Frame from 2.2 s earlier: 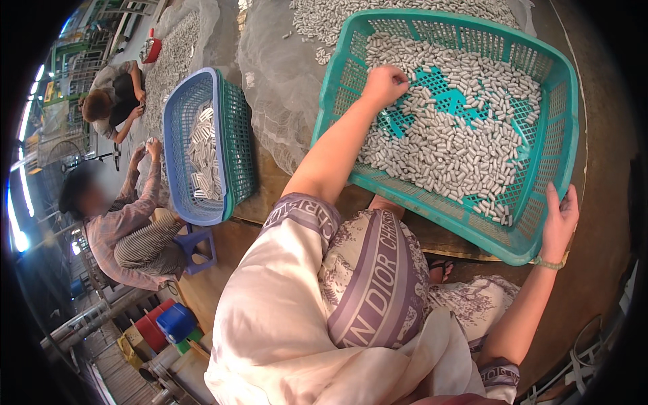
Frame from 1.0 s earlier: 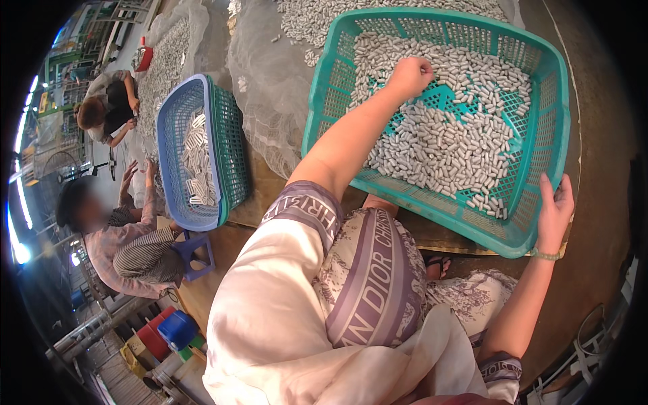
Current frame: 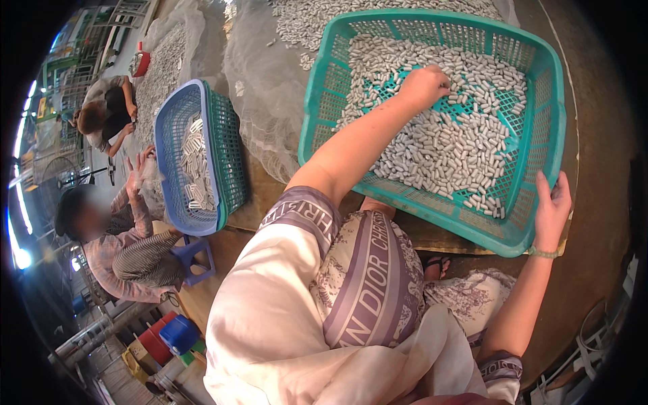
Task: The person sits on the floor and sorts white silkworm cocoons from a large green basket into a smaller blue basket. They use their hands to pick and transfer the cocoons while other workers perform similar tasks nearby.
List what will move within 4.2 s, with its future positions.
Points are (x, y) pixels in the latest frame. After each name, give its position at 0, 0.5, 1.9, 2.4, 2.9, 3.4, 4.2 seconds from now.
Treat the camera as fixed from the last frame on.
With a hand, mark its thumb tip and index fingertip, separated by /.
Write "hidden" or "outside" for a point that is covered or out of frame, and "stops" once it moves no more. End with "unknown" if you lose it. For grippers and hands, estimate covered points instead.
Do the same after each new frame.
large green plastic basket: (437, 127) hidden (439, 125) (439, 125) (441, 125) (434, 122) (427, 111)
heap of small white cocoons: (438, 126) (438, 124) (439, 123) (443, 130) (443, 126) (421, 123) (421, 123)
left hand: (447, 93)/(448, 85) (448, 78)/(448, 78) (463, 83)/(462, 87) (477, 103)/(474, 97) (487, 86)/(487, 86) (441, 53)/(437, 50) (378, 207)/(382, 202)

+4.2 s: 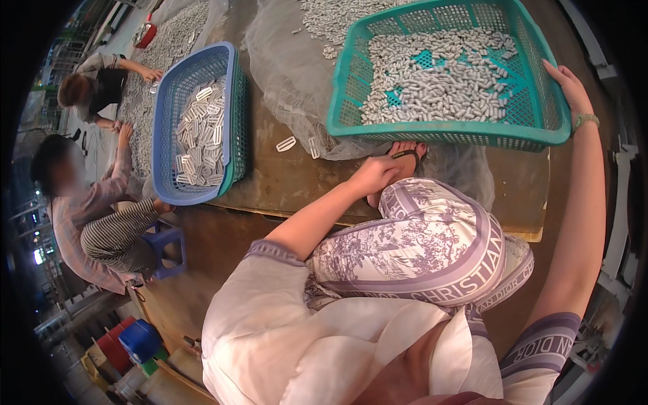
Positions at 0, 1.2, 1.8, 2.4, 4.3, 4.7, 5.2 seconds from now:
large green plastic basket: (446, 79) (444, 81) (444, 93) (451, 96) (461, 90) (457, 94) (461, 96)
heap of small white cocoons: (435, 83) (435, 83) (435, 83) (402, 67) (406, 69) (414, 80) (418, 90)
left hand: (397, 170)/(400, 167) (317, 154)/(315, 144) (295, 153)/(293, 149) (386, 94)/(379, 65) (484, 141)/(491, 124) (414, 89)/(399, 76) (404, 110)/(388, 91)
right hand: (542, 62)/(546, 72) (548, 77)/(550, 85) (537, 132)/(541, 129) (529, 141)/(537, 131) (538, 141)/(542, 131) stops

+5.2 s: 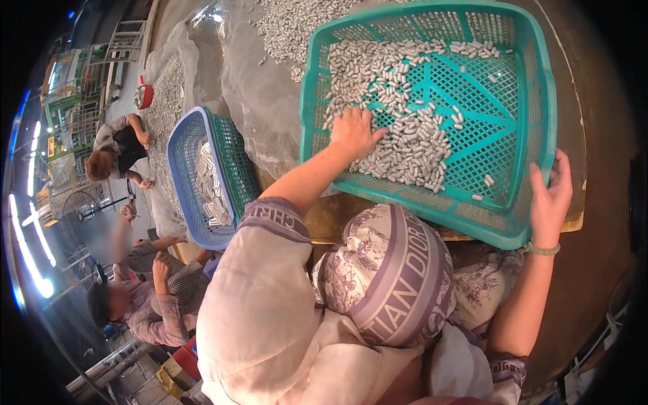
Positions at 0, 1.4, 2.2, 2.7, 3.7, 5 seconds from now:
large green plastic basket: (430, 116) (434, 90) (443, 88) (441, 89) (424, 112) (424, 118)
heap of small white cocoons: (387, 111) (379, 89) (379, 84) (380, 85) (384, 103) (404, 118)
left hand: (384, 129)/(364, 110) (382, 127)/(357, 115) (379, 127)/(355, 115) (380, 126)/(356, 115) (413, 100)/(400, 77) (368, 122)/(348, 110)
right hand: (533, 166)/(543, 148) (515, 147)/(528, 134) (514, 146)/(526, 132) (513, 144)/(528, 134) (529, 152)/(540, 139) (532, 156)/(540, 144)

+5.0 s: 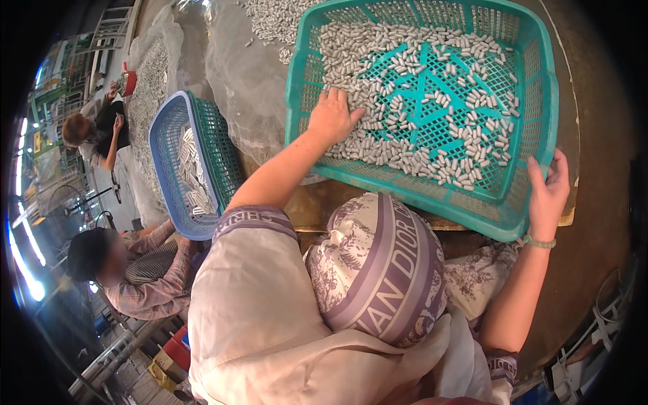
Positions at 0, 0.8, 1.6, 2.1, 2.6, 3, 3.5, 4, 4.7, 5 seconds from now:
heap of small white cocoons: (400, 106) (421, 107) (410, 104) (415, 107) (415, 105) (412, 105) (413, 107) (414, 110) (418, 96) (411, 99)
left hand: (363, 109)/(342, 96) (390, 79)/(366, 64) (387, 120)/(364, 116) (393, 108)/(377, 115) (381, 108)/(372, 116) (397, 120)/(381, 119) (382, 126)/(371, 122) (391, 138)/(386, 127) (446, 98)/(461, 77) (414, 164)/(435, 150)

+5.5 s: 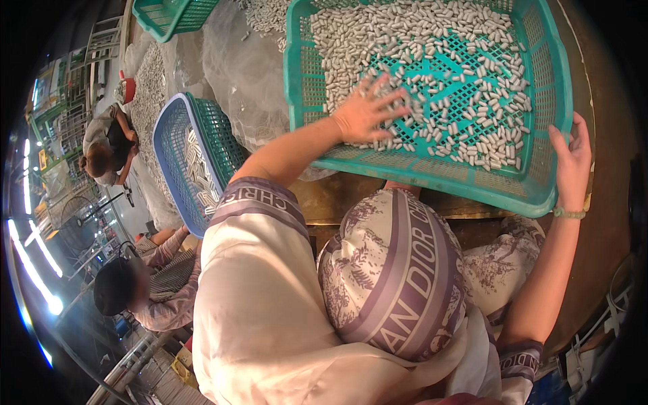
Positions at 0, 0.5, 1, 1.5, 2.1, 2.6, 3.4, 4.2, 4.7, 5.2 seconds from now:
heap of small white cocoons: (415, 76) (414, 62) (400, 55) (385, 47) (377, 54) (378, 46) (376, 42) (369, 57) (403, 72) (410, 81)
left hand: (396, 130)/(415, 110) (419, 76)/(431, 50) (485, 87)/(502, 68) (391, 96)/(396, 82) (438, 159)/(445, 157) (445, 77)/(446, 69) (499, 77)/(494, 71) (353, 40)/(335, 22) (456, 73)/(452, 47) (493, 79)/(483, 39)
right hand: (553, 124)/(559, 109) (549, 131)/(556, 114) (544, 132)/(552, 115) (540, 132)/(549, 116) (538, 131)/(545, 114) (538, 132)/(546, 116) (536, 132)/(545, 116) (539, 137)/(550, 118) (541, 141)/(553, 119) (539, 138)/(549, 114)

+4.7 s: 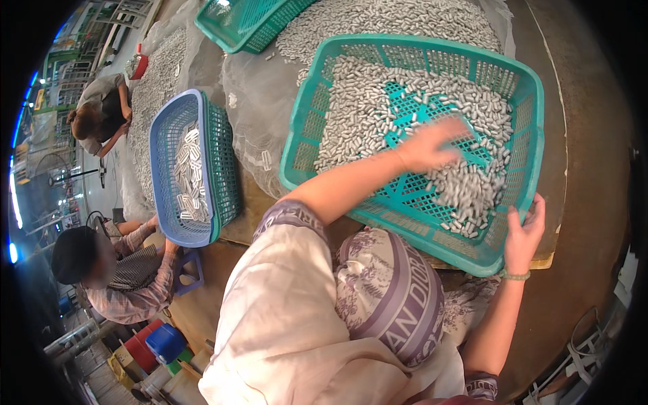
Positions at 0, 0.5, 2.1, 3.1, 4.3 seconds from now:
heap of small white cocoons: (405, 132) (408, 140) (420, 157) (422, 158) (412, 157)
left hand: (451, 142)/(453, 118) (481, 152)/(481, 116) (378, 82)/(359, 68) (390, 153)/(367, 142) (301, 105)/(283, 91)

